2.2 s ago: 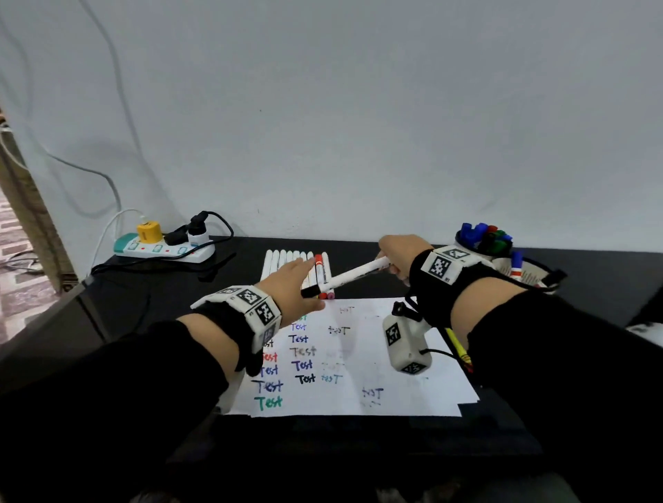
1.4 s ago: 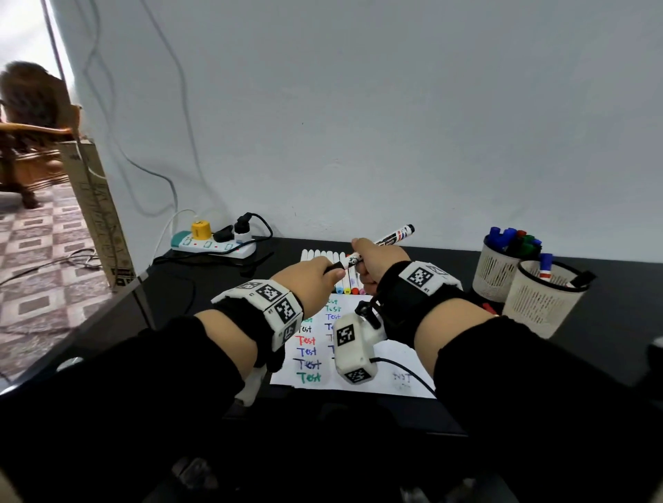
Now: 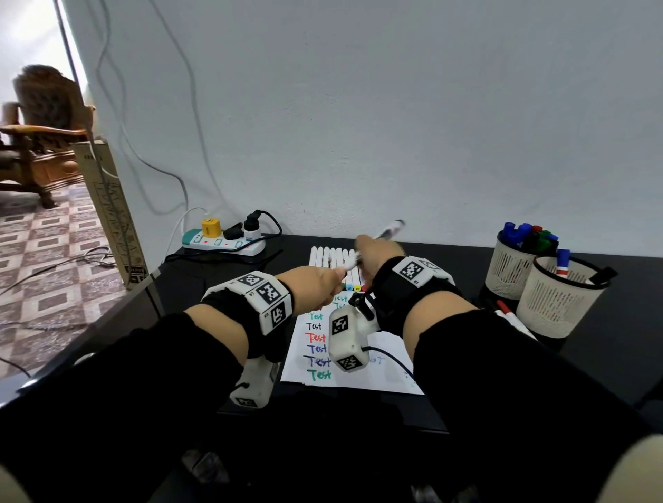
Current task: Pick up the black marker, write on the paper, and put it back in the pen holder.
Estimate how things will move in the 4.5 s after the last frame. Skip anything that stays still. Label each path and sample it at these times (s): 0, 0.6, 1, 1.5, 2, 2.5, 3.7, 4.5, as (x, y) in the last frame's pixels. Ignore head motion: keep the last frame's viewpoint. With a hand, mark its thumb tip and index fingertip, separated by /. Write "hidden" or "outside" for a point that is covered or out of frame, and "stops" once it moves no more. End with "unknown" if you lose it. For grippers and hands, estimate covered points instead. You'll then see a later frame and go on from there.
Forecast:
black marker: (379, 240) (399, 278) (402, 324) (398, 331) (401, 330) (403, 332) (415, 334) (417, 333)
black marker cap: (336, 271) (314, 282) (315, 289) (318, 295) (317, 295) (318, 295) (317, 297) (319, 303)
left hand: (343, 268)/(334, 295) (322, 279)/(313, 292) (322, 286)/(312, 298) (325, 293)/(312, 303) (326, 295)/(313, 304) (325, 294)/(313, 305) (326, 295)/(313, 307) (330, 301)/(317, 309)
right hand: (365, 244)/(364, 258) (367, 276)/(380, 289) (377, 330)/(388, 336) (367, 337)/(377, 352) (369, 338)/(380, 347) (376, 342)/(391, 342) (385, 343)/(399, 344) (388, 344)/(404, 345)

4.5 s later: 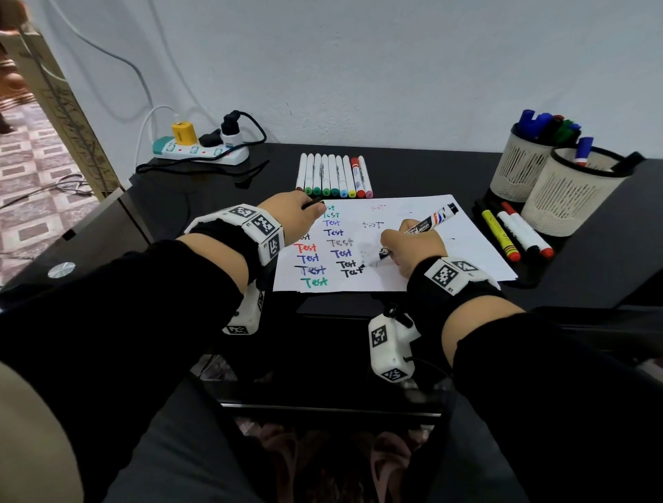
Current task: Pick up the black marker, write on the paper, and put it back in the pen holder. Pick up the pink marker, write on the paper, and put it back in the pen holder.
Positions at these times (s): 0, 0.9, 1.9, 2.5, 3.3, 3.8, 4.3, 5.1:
black marker: (417, 229) (435, 163) (464, 111) (399, 134) (611, 118) (585, 138) (583, 148) hidden
black marker cap: (311, 203) (351, 198) (394, 145) (378, 146) hidden hidden hidden hidden
left hand: (322, 199)/(309, 211) (353, 202)/(362, 207) (384, 137)/(381, 164) (375, 131)/(368, 170) (466, 212)/(443, 195) (459, 244)/(432, 210) (459, 243)/(436, 210) (373, 244)/(363, 215)
right hand: (385, 243)/(403, 242) (395, 167)/(427, 172) (410, 128)/(442, 123) (399, 137)/(386, 121) (596, 118)/(600, 114) (576, 146)/(588, 139) (572, 139)/(582, 134) (457, 116)/(461, 128)

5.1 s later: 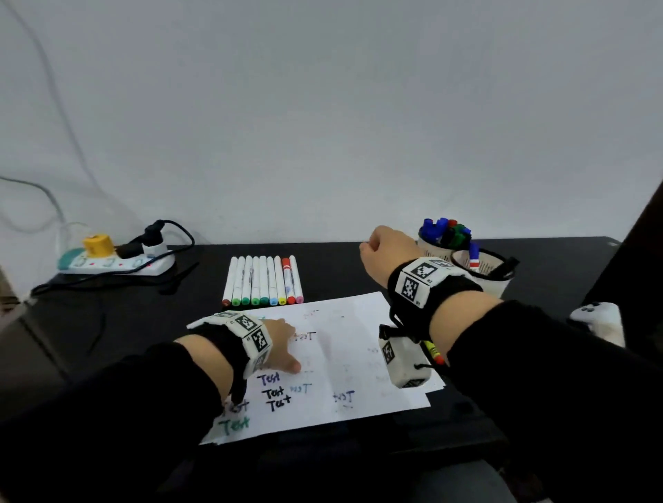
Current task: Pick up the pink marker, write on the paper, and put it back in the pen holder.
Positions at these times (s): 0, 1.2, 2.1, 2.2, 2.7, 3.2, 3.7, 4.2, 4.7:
white marker with pink end: (296, 279) (296, 279) (306, 270) (306, 267) (311, 267) (303, 268) (314, 258) (308, 272) (333, 284)
white marker cap: hidden (290, 260) (299, 263) (297, 263) (271, 271) (261, 298) (270, 295) (261, 308) (229, 329)
left hand: (303, 364)/(293, 327) (261, 360)/(261, 318) (261, 359)/(262, 318) (261, 359)/(262, 318) (267, 311)/(256, 268) (272, 306)/(267, 305) (276, 304)/(269, 324) (260, 314)/(261, 325) (232, 334)/(233, 329)
right hand: (365, 238)/(371, 248) (296, 306)/(305, 295) (304, 280)/(313, 272) (313, 272)/(314, 267) (339, 254)/(322, 267) (301, 244)/(309, 267) (280, 261)/(289, 285) (274, 274)/(287, 288) (297, 281)/(301, 304)

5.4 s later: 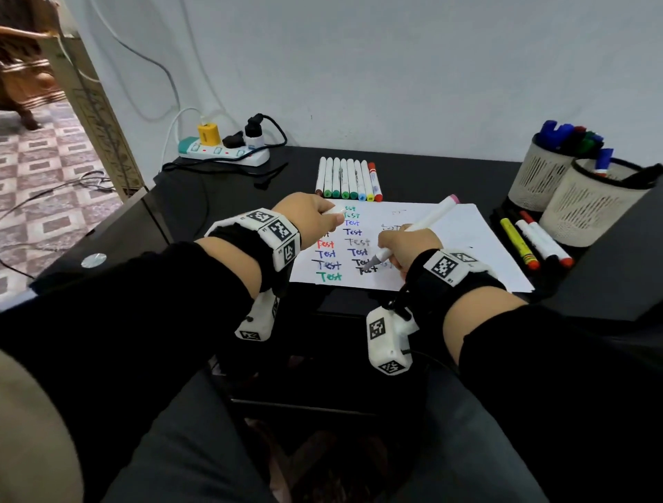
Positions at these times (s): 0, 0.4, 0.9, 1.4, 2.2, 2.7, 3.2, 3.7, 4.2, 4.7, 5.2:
white marker cap: (335, 211) (337, 203) (338, 210) (341, 210) (341, 212) (340, 212) (339, 215) (333, 225) (340, 215) stops
left hand: (344, 210)/(333, 207) (344, 204)/(336, 219) (346, 210)/(336, 222) (347, 212)/(338, 228) (347, 213)/(339, 220) (348, 212)/(339, 219) (346, 217)/(336, 222) (341, 226)/(330, 243) (345, 214)/(335, 229) stops
right hand: (380, 242)/(391, 246) (380, 247)/(392, 249) (378, 246)/(390, 250) (378, 247)/(392, 250) (380, 241)/(395, 245) (372, 244)/(389, 252) (382, 248)/(394, 252) (386, 235)/(400, 238) (366, 242)/(390, 244) (377, 250)/(398, 247) (387, 248)/(406, 241)

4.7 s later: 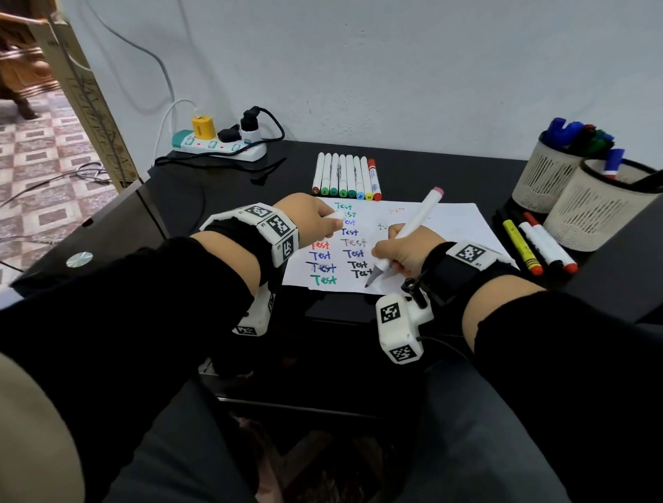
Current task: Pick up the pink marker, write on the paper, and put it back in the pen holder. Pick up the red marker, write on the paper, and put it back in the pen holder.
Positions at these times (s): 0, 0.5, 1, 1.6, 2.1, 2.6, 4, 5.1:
white marker with pink end: (408, 229) (415, 227) (419, 225) (425, 221) (449, 166) (453, 136) (441, 182) (495, 236)
white marker cap: (336, 216) (335, 217) (336, 217) (336, 218) (354, 205) (375, 167) (401, 163) (489, 211)
left hand: (343, 215)/(333, 232) (342, 216)/(332, 234) (343, 217)/(332, 234) (342, 220)/(333, 233) (362, 214)/(362, 204) (379, 173)/(383, 175) (388, 203)/(372, 179) (391, 259)/(367, 219)
right hand: (373, 252)/(395, 250) (384, 251)/(404, 244) (388, 248)/(407, 243) (392, 238)/(407, 232) (404, 171)/(427, 177) (411, 126)/(416, 147) (454, 187)/(457, 193) (497, 238)/(502, 220)

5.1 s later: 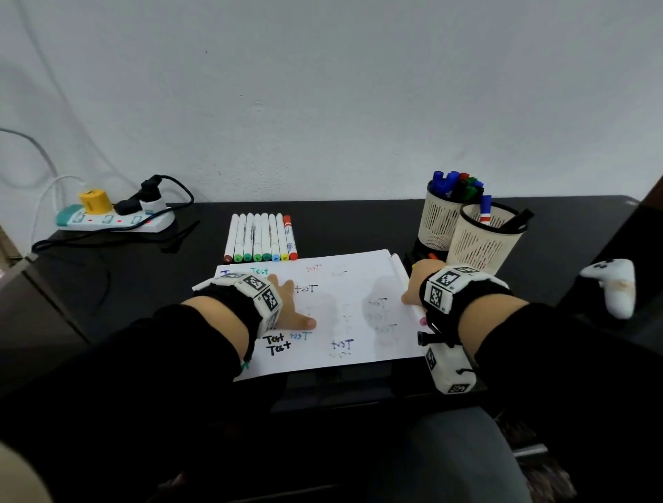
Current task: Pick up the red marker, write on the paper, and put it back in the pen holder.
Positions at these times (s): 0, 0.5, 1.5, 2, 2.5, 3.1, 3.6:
red marker: (290, 238) (290, 238) (288, 230) (291, 227) (305, 216) (301, 223) (298, 212)
left hand: (312, 322)/(285, 280) (303, 326)/(272, 277) (261, 322)/(233, 275) (260, 321)/(232, 276) (266, 312)/(231, 282) (272, 260)/(268, 249) (263, 246)/(259, 260)
right hand: (406, 286)/(409, 266) (389, 260)/(395, 267) (292, 253)/(293, 252) (291, 254)/(293, 247) (314, 210)/(312, 213) (338, 183)/(321, 195) (268, 197)/(285, 228)

